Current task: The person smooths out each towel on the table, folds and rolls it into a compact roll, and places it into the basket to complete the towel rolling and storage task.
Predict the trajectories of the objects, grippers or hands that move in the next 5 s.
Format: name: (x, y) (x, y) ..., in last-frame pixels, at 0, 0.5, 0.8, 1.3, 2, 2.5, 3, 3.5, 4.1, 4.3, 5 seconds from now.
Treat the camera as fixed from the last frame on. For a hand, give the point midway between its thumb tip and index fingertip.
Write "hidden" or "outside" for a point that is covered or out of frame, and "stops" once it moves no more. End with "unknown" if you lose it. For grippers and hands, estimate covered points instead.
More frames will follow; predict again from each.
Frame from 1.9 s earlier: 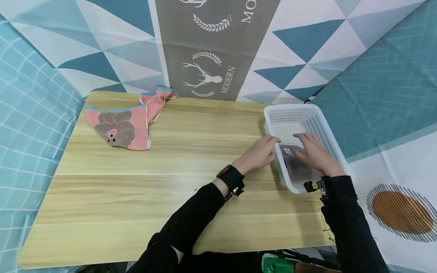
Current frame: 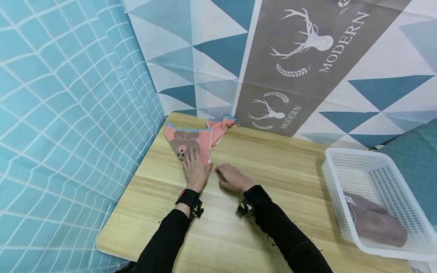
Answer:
pink bear towel: (199, 140) (204, 142) (214, 146) (227, 155) (226, 158) (228, 156) (220, 160) (234, 168) (241, 174) (242, 176) (245, 180)
left hand: (200, 157) (201, 163) (202, 166) (198, 163) (187, 163) (201, 169) (178, 167) (174, 184) (181, 183) (178, 183) (227, 180)
right hand: (213, 176) (214, 177) (216, 174) (234, 167) (243, 157) (242, 152) (240, 156) (267, 167) (283, 191) (284, 199) (258, 160)

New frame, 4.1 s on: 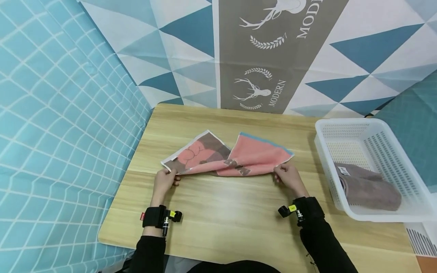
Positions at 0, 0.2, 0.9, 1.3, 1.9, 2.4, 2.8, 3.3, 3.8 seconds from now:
left hand: (171, 174) (167, 175) (216, 167) (213, 164) (200, 152) (198, 149) (196, 147) (179, 150) (160, 165)
right hand: (273, 172) (275, 180) (247, 144) (237, 136) (284, 162) (264, 148) (254, 147) (272, 153) (284, 165)

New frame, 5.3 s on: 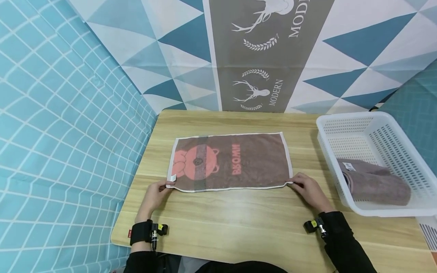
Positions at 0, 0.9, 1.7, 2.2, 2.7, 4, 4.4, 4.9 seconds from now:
pink bear towel: (231, 162) (230, 161) (227, 157) stops
left hand: (168, 187) (160, 175) (161, 153) (165, 144) (167, 143) (186, 156) (216, 156) (267, 165)
right hand: (285, 185) (291, 177) (285, 146) (282, 136) (274, 141) (283, 158) (285, 161) (285, 163)

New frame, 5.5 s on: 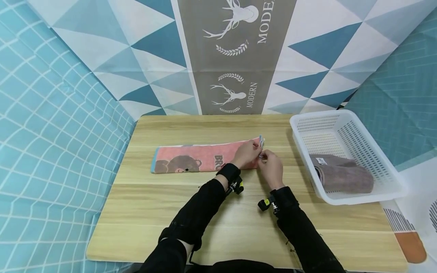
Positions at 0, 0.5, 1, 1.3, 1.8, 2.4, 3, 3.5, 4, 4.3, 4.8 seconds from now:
pink bear towel: (211, 158) (210, 158) (208, 158) (207, 157) (209, 160) (216, 165) (219, 165) (221, 164) (222, 161) (223, 163) (245, 188)
left hand: (257, 149) (250, 140) (242, 144) (238, 145) (244, 146) (252, 151) (254, 144) (246, 146) (245, 144) (243, 149) (241, 158)
right hand: (257, 158) (251, 159) (248, 160) (249, 163) (248, 163) (258, 163) (256, 163) (251, 165) (257, 160) (260, 156) (261, 152)

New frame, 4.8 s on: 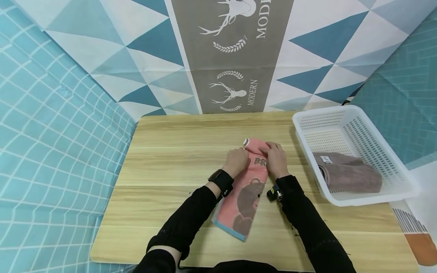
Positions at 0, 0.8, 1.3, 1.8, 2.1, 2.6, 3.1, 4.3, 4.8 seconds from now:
pink bear towel: (247, 188) (250, 195) (249, 195) (248, 197) (246, 201) (245, 204) (246, 204) (244, 198) (244, 199)
left hand: (242, 158) (251, 149) (249, 148) (246, 151) (247, 158) (251, 160) (247, 162) (240, 163) (240, 168)
right hand: (262, 151) (259, 153) (262, 150) (260, 158) (257, 163) (257, 169) (258, 164) (257, 169) (254, 172)

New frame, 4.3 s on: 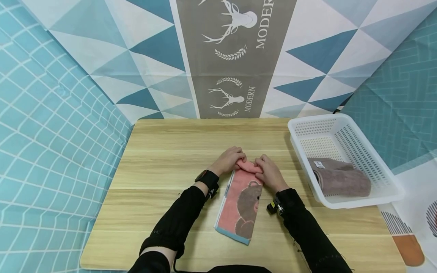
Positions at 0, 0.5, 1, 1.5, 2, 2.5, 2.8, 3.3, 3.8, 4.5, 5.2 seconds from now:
left hand: (238, 166) (237, 171) (235, 171) (234, 168) (233, 168) (235, 164) (234, 166) (233, 174) (229, 178) (233, 174) (232, 171)
right hand: (254, 173) (251, 175) (251, 177) (251, 174) (248, 177) (247, 174) (246, 175) (242, 179) (244, 185) (245, 183) (244, 181)

